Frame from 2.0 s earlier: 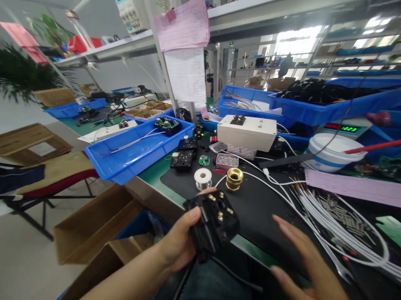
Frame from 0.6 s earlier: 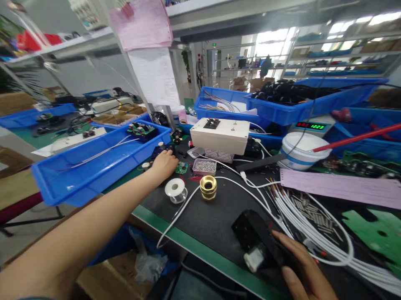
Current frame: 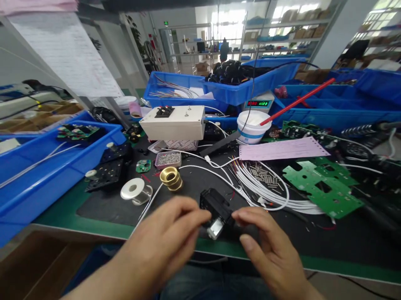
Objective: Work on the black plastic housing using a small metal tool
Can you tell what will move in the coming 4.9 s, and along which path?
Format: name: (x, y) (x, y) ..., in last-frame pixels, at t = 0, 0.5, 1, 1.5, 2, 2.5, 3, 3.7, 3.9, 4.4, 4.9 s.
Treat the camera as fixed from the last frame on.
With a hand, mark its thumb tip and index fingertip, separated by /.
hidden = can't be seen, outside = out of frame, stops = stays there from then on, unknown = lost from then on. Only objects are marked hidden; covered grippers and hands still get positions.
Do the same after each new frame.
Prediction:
black plastic housing: (217, 212) (223, 213) (215, 225) (218, 223) (217, 226) (219, 225) stops
left hand: (186, 217)/(200, 207) (227, 229)/(230, 201) (221, 231)/(224, 214) (222, 233)/(228, 210) (221, 231)/(224, 212) (222, 228)/(222, 212) (224, 227)/(228, 209) (228, 226)/(228, 206) (232, 229)/(227, 209) unknown
right hand: (245, 237)/(240, 220) (239, 214)/(239, 212) (227, 224)/(228, 228) (230, 220)/(226, 221) (229, 225)/(226, 224) (227, 224)/(226, 222) (231, 220)/(224, 218) (241, 226)/(234, 220) (280, 225)/(274, 220) (315, 202)/(311, 200) (304, 191)/(300, 195)

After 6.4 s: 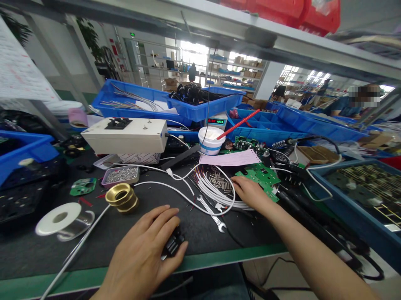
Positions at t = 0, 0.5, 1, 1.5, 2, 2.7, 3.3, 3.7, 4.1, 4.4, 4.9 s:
black plastic housing: (172, 242) (174, 242) (174, 243) (171, 244) (170, 246) (161, 249) (159, 251) (160, 250) (163, 246) stops
flat metal wrench with pointed tail: hidden hidden hidden (252, 212) (228, 210) (187, 206) (179, 237) (181, 235) (182, 211) (192, 201) (173, 228)
long white cable with plug: (174, 188) (173, 202) stops
left hand: (182, 239)/(181, 223) (181, 239)/(183, 224) (184, 240)/(182, 226) (182, 240)/(180, 230) (180, 251)/(177, 230) (173, 255)/(161, 224) (173, 257)/(159, 227) (172, 258)/(159, 227) (176, 255)/(165, 223) stops
right hand: (234, 184)/(230, 182) (231, 198)/(225, 195) (255, 215)/(255, 216) (245, 218)/(246, 218) unknown

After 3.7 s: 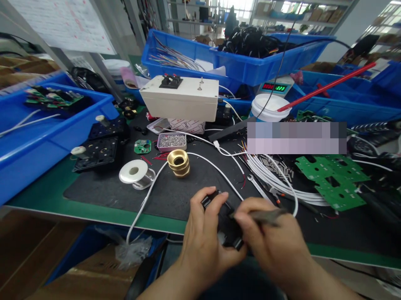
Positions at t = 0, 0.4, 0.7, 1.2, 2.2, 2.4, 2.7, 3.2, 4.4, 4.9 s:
flat metal wrench with pointed tail: (258, 216) (248, 188) (258, 179) (254, 207) (301, 185) (265, 205) (253, 190) (283, 184) (269, 196) (254, 194)
right hand: (244, 197)/(242, 207) (245, 178)/(240, 191) (262, 169)/(255, 181) (241, 208)/(237, 212) (292, 178)/(278, 187) (255, 209)/(248, 214) (240, 194)/(238, 203) (273, 179)/(262, 190) (260, 194)/(253, 201) (240, 196)/(237, 206)

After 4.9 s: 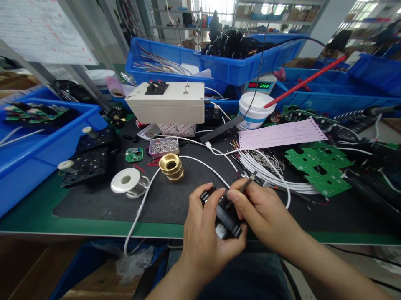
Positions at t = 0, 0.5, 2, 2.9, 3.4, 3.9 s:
black plastic housing: (224, 213) (221, 208) (227, 208) (206, 207) (209, 208) (227, 213)
flat metal wrench with pointed tail: (242, 188) (243, 181) (335, 160) (314, 210) (308, 211) (311, 226)
left hand: (233, 220)/(222, 192) (233, 213)/(224, 187) (239, 216)/(231, 189) (222, 209)/(220, 192) (227, 214)/(224, 195) (242, 224)/(232, 201)
right hand: (229, 192)/(229, 202) (234, 186)/(232, 193) (304, 158)/(287, 170) (307, 218)/(295, 206) (313, 229)/(300, 207) (238, 166)/(232, 163)

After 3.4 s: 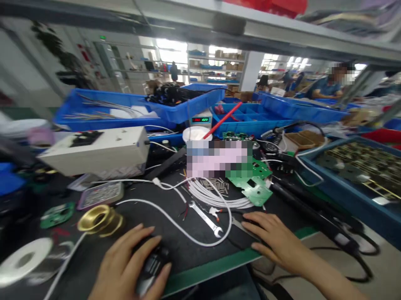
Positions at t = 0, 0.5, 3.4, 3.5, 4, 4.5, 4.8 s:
black plastic housing: (150, 265) (167, 265) (153, 263) (153, 263) (153, 263) (151, 265) (151, 266)
flat metal wrench with pointed tail: (247, 231) (246, 244) stops
short white cable with red and black leads: hidden (185, 202) outside outside (202, 274) (194, 270) (194, 271)
left hand: (160, 269)/(156, 245) (169, 277)/(160, 252) outside outside outside/(123, 275) (158, 277)/(131, 257) (158, 277)/(131, 258)
right hand: (255, 248)/(243, 228) (173, 207)/(171, 203) unknown

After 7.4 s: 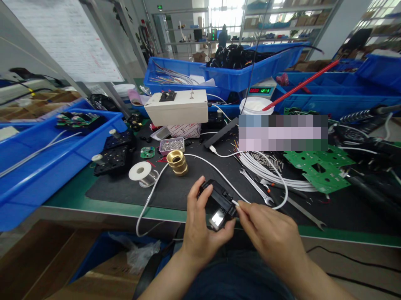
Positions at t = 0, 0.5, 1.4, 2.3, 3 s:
black plastic housing: (219, 204) (223, 201) (224, 199) stops
left hand: (225, 212)/(212, 187) (229, 214)/(206, 181) (230, 215)/(208, 183) (210, 206)/(209, 199) (207, 204)/(208, 203)
right hand: (242, 211)/(238, 209) (238, 203)/(234, 206) (240, 206)/(237, 206) (242, 207)/(233, 201) (246, 207)/(238, 202)

